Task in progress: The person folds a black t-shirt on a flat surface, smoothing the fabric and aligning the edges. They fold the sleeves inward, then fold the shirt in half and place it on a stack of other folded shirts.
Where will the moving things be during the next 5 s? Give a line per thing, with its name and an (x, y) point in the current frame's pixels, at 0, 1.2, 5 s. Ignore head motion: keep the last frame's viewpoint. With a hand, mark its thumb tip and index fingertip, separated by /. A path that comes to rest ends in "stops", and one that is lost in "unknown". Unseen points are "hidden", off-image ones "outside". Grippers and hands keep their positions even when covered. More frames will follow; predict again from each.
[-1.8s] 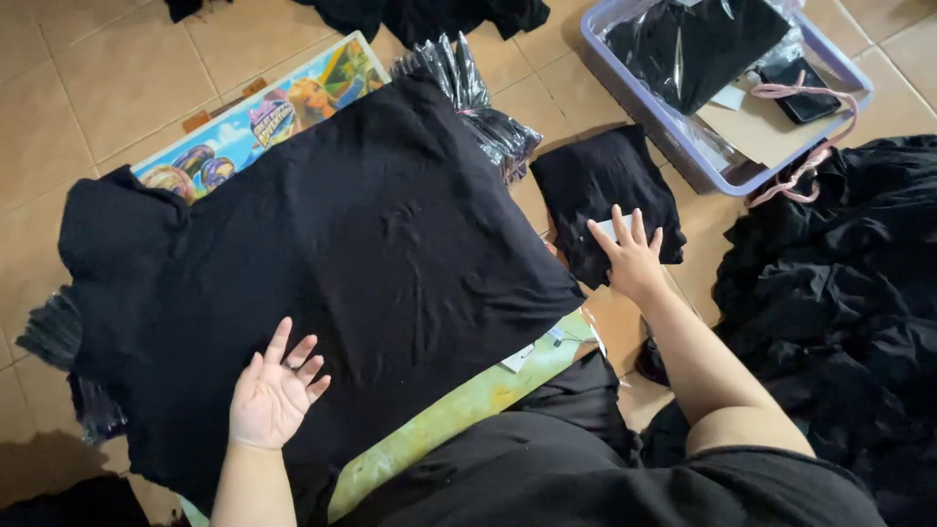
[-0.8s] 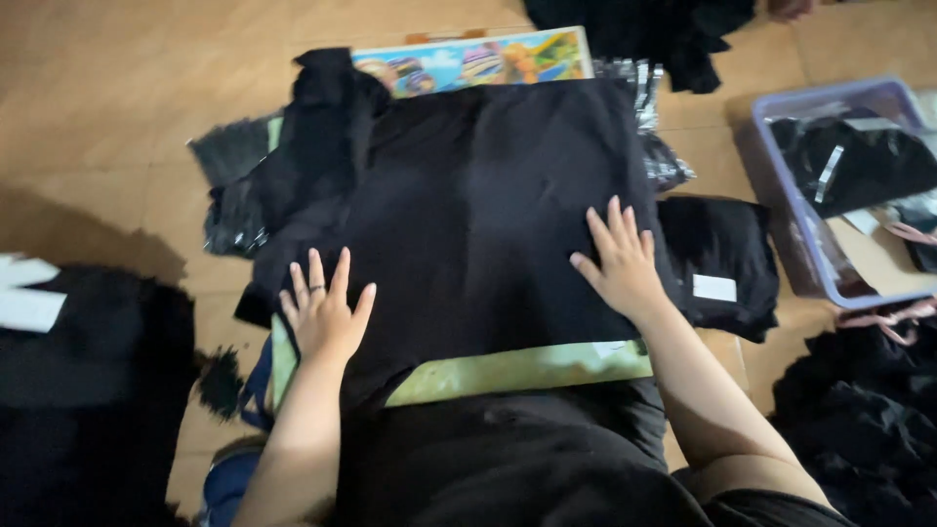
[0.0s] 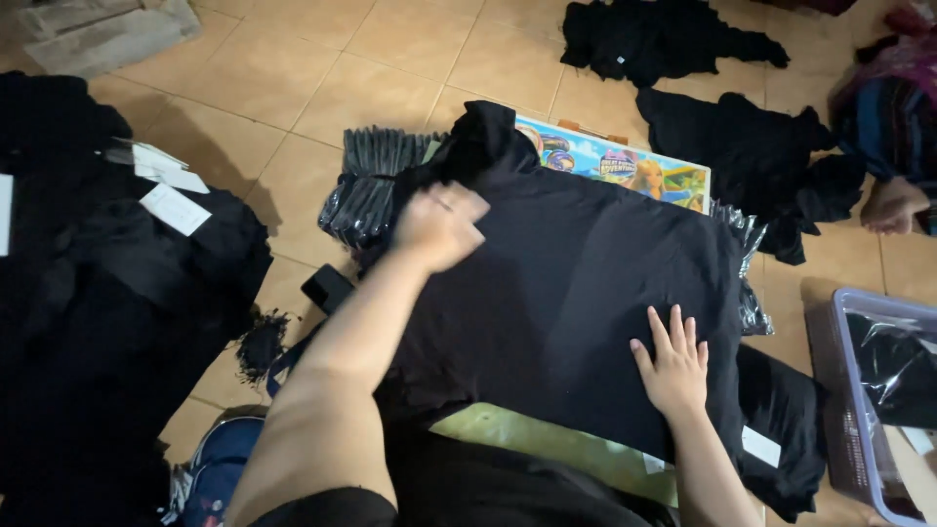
left hand: (479, 237)/(486, 212) (504, 306)/(505, 260) (491, 378)/(503, 323)
right hand: (635, 343)/(653, 310) (637, 343)/(662, 310) (603, 436)/(608, 410)

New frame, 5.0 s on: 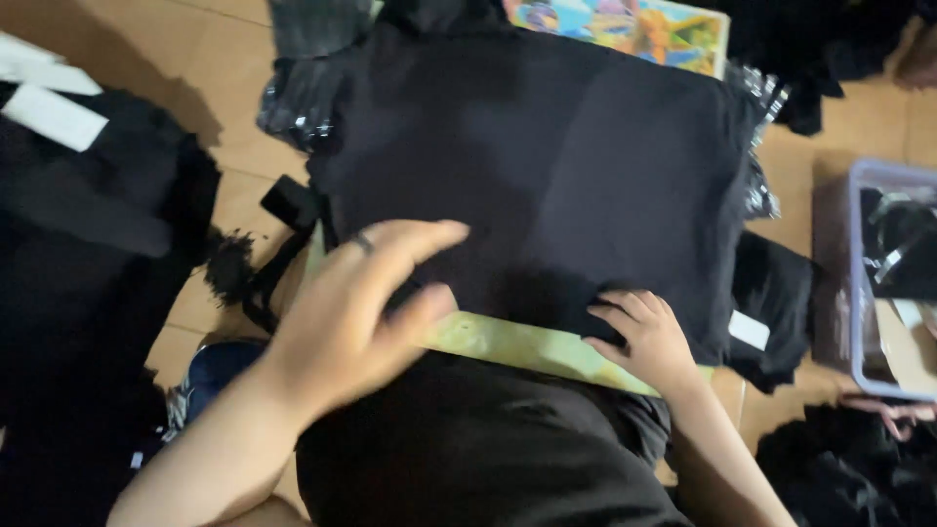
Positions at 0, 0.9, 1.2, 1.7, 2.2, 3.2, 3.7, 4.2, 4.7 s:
black long-sleeved t-shirt: (527, 183) (554, 203) (546, 201) (540, 202) (527, 206) (527, 198) (528, 183) (538, 182) (546, 182)
left hand: (449, 296)/(461, 231) (372, 290)/(373, 294) (391, 330)/(376, 338) (391, 318)/(357, 309) (341, 359)/(348, 354) (402, 168)/(384, 174) (360, 175)/(338, 183) (343, 218)/(329, 211) (388, 180)/(371, 182)
right hand: (586, 338)/(591, 312) (487, 331)/(496, 301) (497, 316)/(497, 309) (511, 310)/(502, 303) (758, 372)/(751, 340) (760, 244)/(757, 260) (724, 258)/(724, 244) (750, 253)/(751, 270) (757, 227)/(764, 237)

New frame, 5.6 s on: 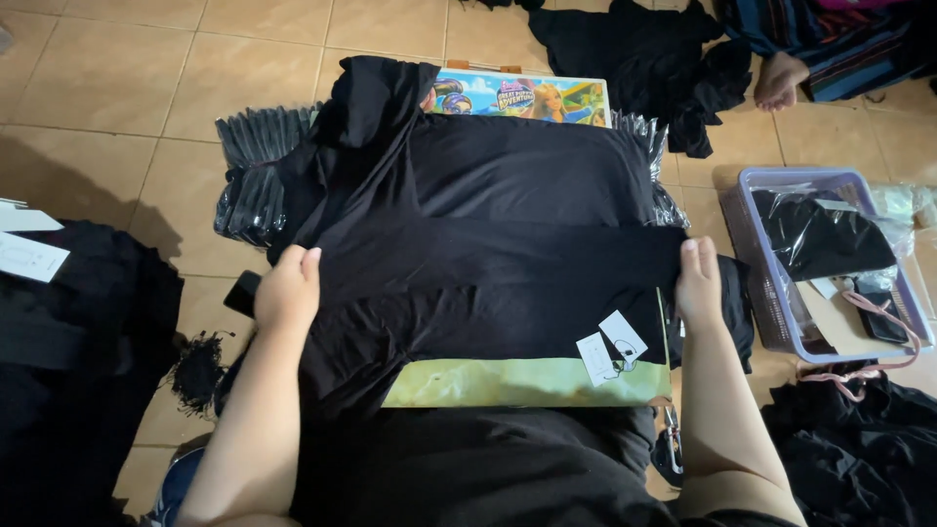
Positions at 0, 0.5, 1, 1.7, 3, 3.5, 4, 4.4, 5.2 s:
black long-sleeved t-shirt: (476, 227) (481, 231) (480, 232) (485, 233) (466, 250) (437, 245) (452, 241) (455, 235) (474, 239)
left hand: (315, 250)/(308, 258) (327, 273)/(305, 283) (315, 292)/(301, 291) (321, 270)/(308, 276) (328, 284)/(317, 288) (273, 271)/(275, 276) (309, 270)/(296, 274) (300, 278)/(301, 273) (311, 286)/(312, 276)
right hand: (690, 243)/(690, 239) (660, 278)/(679, 272) (673, 287)/(678, 273) (672, 272)/(672, 282) (413, 190)/(408, 178) (385, 139)/(385, 141) (483, 115)/(475, 98) (618, 168)/(588, 143) (619, 255)/(627, 259)

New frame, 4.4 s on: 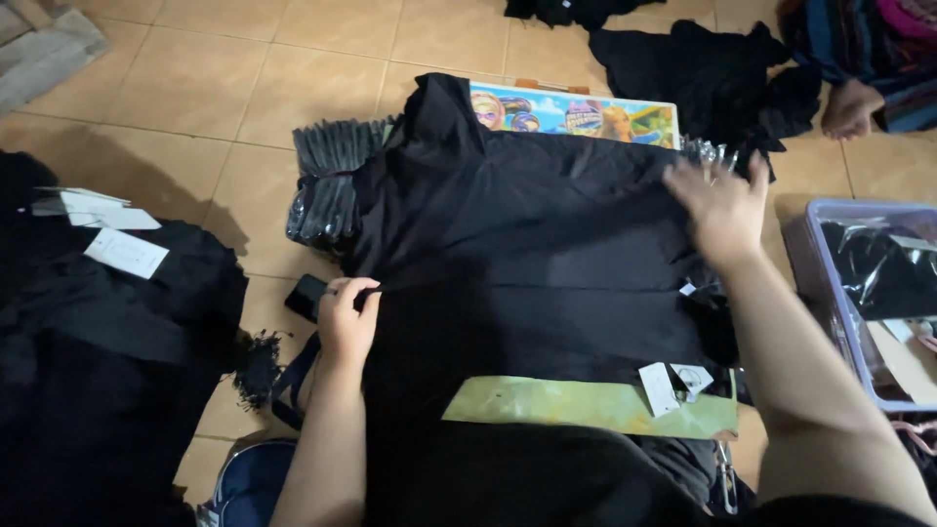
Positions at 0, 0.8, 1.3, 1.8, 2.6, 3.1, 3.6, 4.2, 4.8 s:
black long-sleeved t-shirt: (527, 256) (546, 260) (552, 264) (537, 261) (558, 260) (554, 264) (544, 269) (550, 269) (555, 271)
left hand: (373, 289)/(376, 284) (382, 297)/(384, 288) (377, 295)/(382, 287) (537, 280)/(546, 274) (535, 321)/(541, 252) stops
right hand: (698, 198)/(668, 171) (688, 285)/(695, 289) (699, 281)/(697, 284) (693, 276)/(689, 269) (553, 282)/(574, 240) (734, 301)/(729, 266) (745, 300)/(749, 294) (698, 480)/(712, 433) (749, 363)/(748, 354)

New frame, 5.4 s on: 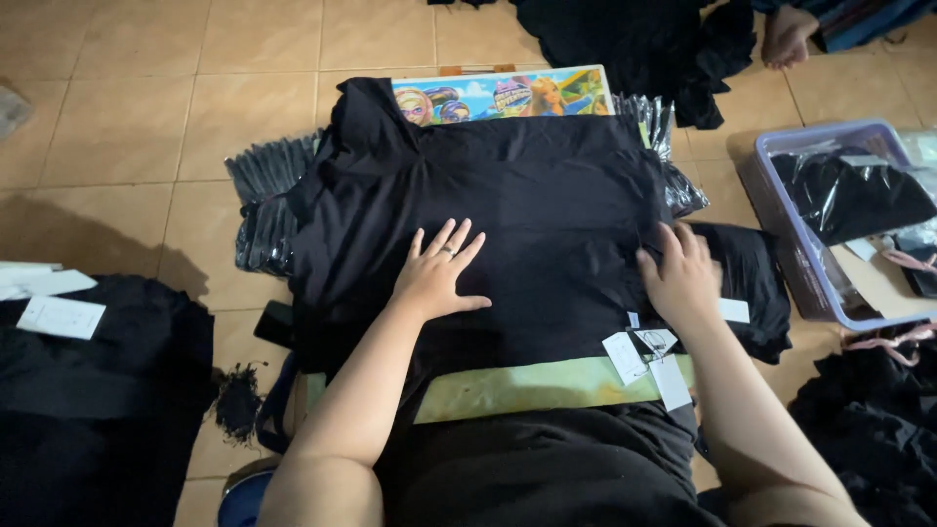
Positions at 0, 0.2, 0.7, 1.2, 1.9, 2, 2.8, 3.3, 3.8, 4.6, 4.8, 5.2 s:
black long-sleeved t-shirt: (483, 249) (480, 251) (477, 249) (490, 247) (489, 251) (488, 249) (497, 248) (494, 278) (502, 287) (484, 283) (482, 283) (470, 279)
left hand: (488, 305)/(483, 237) (486, 304)/(480, 237) (485, 305)/(482, 237) (477, 278)/(466, 225) (300, 181)/(296, 160) (319, 171)/(322, 164) (358, 157)/(322, 176) (331, 273)/(326, 262) (354, 302)/(351, 302) (358, 295)/(347, 285) (358, 299)/(347, 289) (350, 294)/(348, 289)
right hand: (640, 254)/(660, 223) (599, 227)/(616, 221) (620, 231)/(649, 216) (577, 254)/(593, 215) (633, 204)/(640, 171) (634, 181)/(631, 157) (650, 141)/(648, 136) (687, 221)/(681, 217) (706, 263)/(683, 262) (604, 192)/(628, 153) (482, 172)/(480, 169) (405, 133)/(399, 128)

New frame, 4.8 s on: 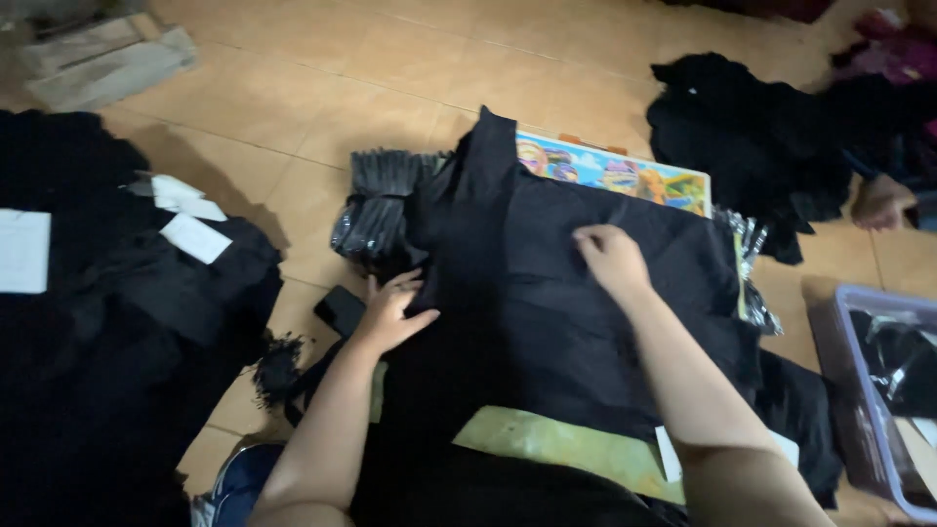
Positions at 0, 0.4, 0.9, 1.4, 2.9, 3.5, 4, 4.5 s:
black long-sleeved t-shirt: (556, 337) (551, 330) (554, 358) (581, 353) (586, 351) (571, 352) (571, 352) (578, 345)
left hand: (440, 313)/(431, 301) (437, 306)/(433, 301) (401, 291)/(434, 275) (404, 257)/(406, 255) (488, 301)/(471, 306) (514, 290)/(535, 268) (561, 373)/(570, 304) (561, 372)/(569, 306)
right hand: (582, 237)/(580, 234) (530, 183)/(525, 177) (840, 338)/(768, 313) outside (781, 346)/(771, 355) (659, 338)/(685, 307) (707, 353)/(726, 327) (754, 345)/(753, 338)

